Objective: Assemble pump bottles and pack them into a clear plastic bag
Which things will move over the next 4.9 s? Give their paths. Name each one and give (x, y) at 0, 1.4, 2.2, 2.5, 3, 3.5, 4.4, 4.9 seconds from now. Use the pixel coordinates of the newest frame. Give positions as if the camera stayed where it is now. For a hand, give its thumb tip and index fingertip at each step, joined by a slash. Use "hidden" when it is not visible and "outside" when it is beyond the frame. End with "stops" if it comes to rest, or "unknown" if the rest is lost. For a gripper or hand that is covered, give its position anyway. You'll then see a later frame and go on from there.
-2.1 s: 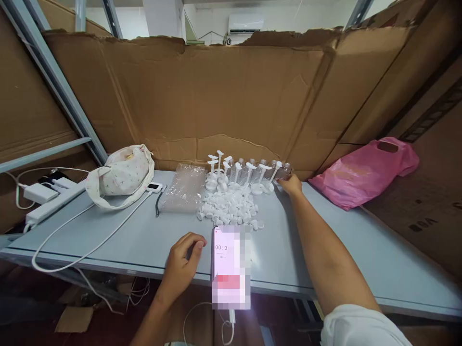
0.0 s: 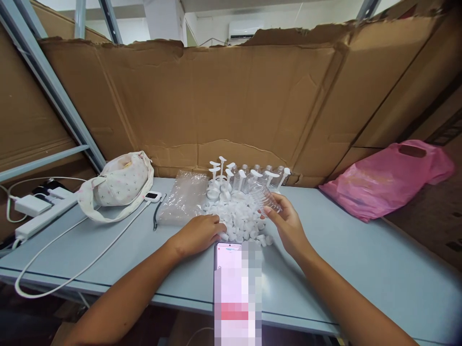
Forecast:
clear ribbed bottle barrel: (264, 199) (248, 213) (250, 216) (256, 217) (257, 218) (253, 221) (253, 221) (245, 224)
small white nozzle cap: hidden (221, 208) (221, 212) (225, 213) (228, 217) (225, 218) (224, 215) (220, 217)
left hand: (219, 235)/(224, 236) (226, 214)/(227, 202) (229, 214)/(228, 208) (233, 219)/(233, 209) (235, 224)/(238, 213) (232, 215)/(231, 216) (229, 220)/(229, 212) (222, 209)/(218, 223)
right hand: (265, 206)/(265, 196) (254, 223)/(253, 205) (256, 228)/(255, 211) (258, 227)/(261, 209) (268, 223)/(265, 215) (257, 231)/(259, 211) (253, 228)/(254, 216) (247, 237)/(248, 217)

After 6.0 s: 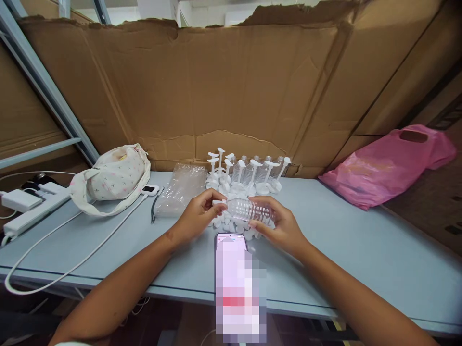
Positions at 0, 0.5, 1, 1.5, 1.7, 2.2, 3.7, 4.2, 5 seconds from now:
clear ribbed bottle barrel: (249, 210) (247, 212) (244, 208) (249, 211) (249, 206) (247, 207) (254, 211) (251, 210) (239, 209)
small white nozzle cap: (220, 204) (224, 210) (223, 206) (223, 202) (221, 198) (222, 205) (228, 216) (227, 213) hidden
left hand: (227, 204)/(224, 204) (224, 215)/(228, 208) (224, 210)/(224, 200) (223, 210)/(218, 215) (223, 206)/(221, 195) (224, 208)/(225, 202) (233, 218)/(225, 232) (231, 220)/(233, 206) (234, 223)/(227, 202)
right hand: (249, 221)/(250, 203) (247, 223)/(245, 205) (251, 217)/(247, 204) (252, 213)/(252, 208) (251, 216)/(251, 200) (250, 217)/(251, 200) (260, 218)/(259, 195) (254, 214)/(255, 195) (282, 178)/(287, 168)

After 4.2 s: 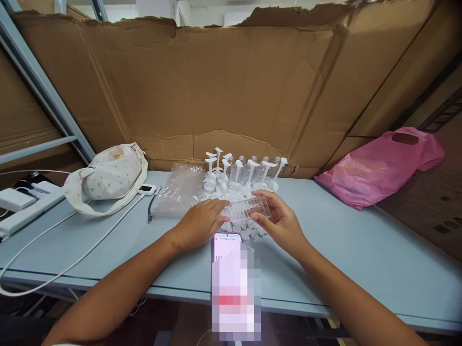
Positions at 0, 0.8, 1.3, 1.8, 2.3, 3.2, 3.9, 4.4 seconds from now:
clear ribbed bottle barrel: (248, 210) (236, 208) (237, 216) (234, 208) (232, 210) (225, 203) (228, 203) (235, 204)
white pump plunger with collar: (278, 172) (278, 172) (287, 180) (302, 196) (306, 204) (286, 206) (284, 203) (296, 205)
left hand: (228, 219)/(230, 206) (231, 223)/(225, 201) (234, 224)/(226, 213) (229, 215)/(221, 204) (229, 216)/(223, 207) (224, 212)/(219, 195) (226, 214)/(222, 195) (229, 218)/(227, 197)
right hand: (250, 214)/(252, 195) (278, 178)/(284, 169) (281, 181)/(285, 185) (268, 194)/(269, 199) (269, 200)/(262, 195) (260, 200)/(254, 199) (262, 199)/(252, 195) (265, 198)/(256, 202)

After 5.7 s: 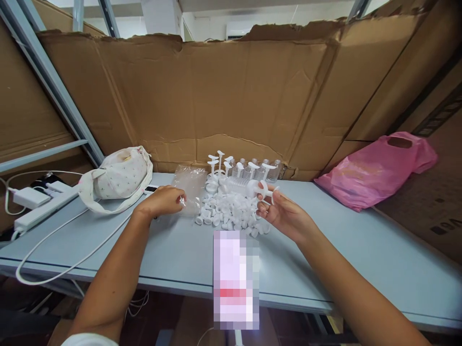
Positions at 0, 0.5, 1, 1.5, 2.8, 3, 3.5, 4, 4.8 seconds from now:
clear ribbed bottle barrel: (240, 189) (247, 183) (266, 181) (250, 203) (251, 226) (251, 220) (256, 224) (263, 245) (250, 252)
small white nozzle cap: hidden (225, 178) (235, 174) (222, 211) (227, 245) (228, 239) (234, 245) hidden hidden
white pump plunger with collar: (263, 191) (273, 189) (291, 186) (278, 194) (272, 205) (272, 201) (271, 206) (271, 219) (251, 219)
clear plastic bag: (185, 190) (148, 171) (174, 261) (189, 273) (226, 285) (226, 283) (231, 286) (231, 283) (233, 278)
left hand: (181, 205)/(185, 203) (164, 165)/(169, 165) (194, 182)/(189, 182) (225, 209)/(218, 207) (240, 231)/(235, 226) (237, 219)/(237, 214) (234, 214)/(238, 203) (241, 223)/(249, 207) (234, 211)/(244, 203)
right hand: (274, 190)/(261, 186) (283, 186)/(272, 182) (297, 183)/(292, 185) (284, 189)/(273, 193) (280, 196)/(270, 198) (280, 191)/(273, 194) (275, 189)/(266, 195) (270, 202)/(261, 201) (261, 206)/(247, 203)

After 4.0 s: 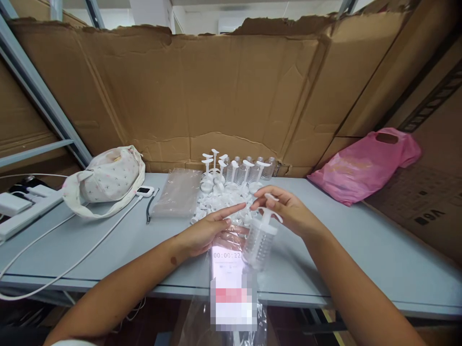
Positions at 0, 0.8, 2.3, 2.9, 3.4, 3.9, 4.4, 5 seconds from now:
clear ribbed bottle barrel: (259, 244) (246, 252) (236, 235) (235, 229) (237, 240) (240, 245) (240, 247) (238, 237)
small white nozzle cap: hidden hidden hidden (252, 257) (257, 271) (261, 274) hidden hidden
white pump plunger with collar: (266, 217) (247, 219) (225, 205) (219, 199) (222, 214) (222, 217) (225, 225) (225, 213)
clear plastic bag: (227, 286) (228, 284) (243, 267) (247, 254) (253, 264) (257, 269) (259, 271) (259, 259)
left hand: (236, 223)/(244, 206) (230, 211)/(240, 202) (217, 186)/(217, 192) (210, 185)/(207, 190) (221, 199)/(222, 194) (216, 208)/(221, 202) (220, 219)/(230, 219) (215, 193)/(215, 178)
right hand: (265, 201)/(256, 199) (256, 205)/(242, 203) (241, 208)/(233, 208) (252, 197)/(238, 199) (249, 202)/(236, 203) (249, 203)/(235, 205) (242, 207)/(231, 212) (253, 198)/(241, 201)

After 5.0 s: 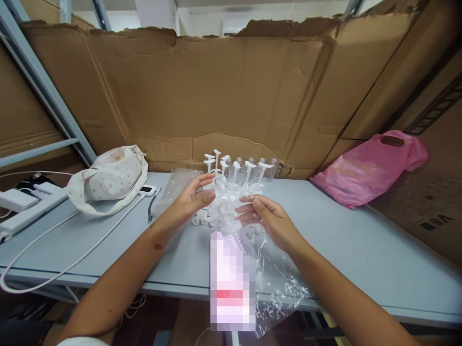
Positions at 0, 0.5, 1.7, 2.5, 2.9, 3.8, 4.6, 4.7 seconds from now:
clear ribbed bottle barrel: (238, 237) (248, 226) (245, 217) (259, 209) (274, 206) (275, 204) (272, 216) (272, 216)
small white nozzle cap: hidden (256, 256) (241, 242) (250, 234) (267, 234) (272, 233) (291, 246) (291, 245)
white pump plunger with collar: (226, 213) (241, 198) (250, 191) (267, 185) (277, 177) (278, 174) (256, 190) (256, 190)
clear plastic bag: (258, 259) (257, 222) (247, 188) (263, 177) (269, 179) (269, 183) (262, 212) (262, 212)
left hand: (216, 193)/(217, 178) (246, 234)/(246, 213) (237, 222)/(236, 217) (232, 208)/(223, 219) (220, 202)/(220, 216) (223, 210)/(222, 206) (207, 187)/(209, 187) (205, 184)/(206, 184)
right hand: (254, 199)/(242, 202) (276, 187)/(263, 182) (251, 212)/(247, 189) (259, 200)/(259, 185) (270, 195)/(271, 182) (273, 193)/(269, 184) (260, 202)/(258, 203) (260, 203)/(256, 204)

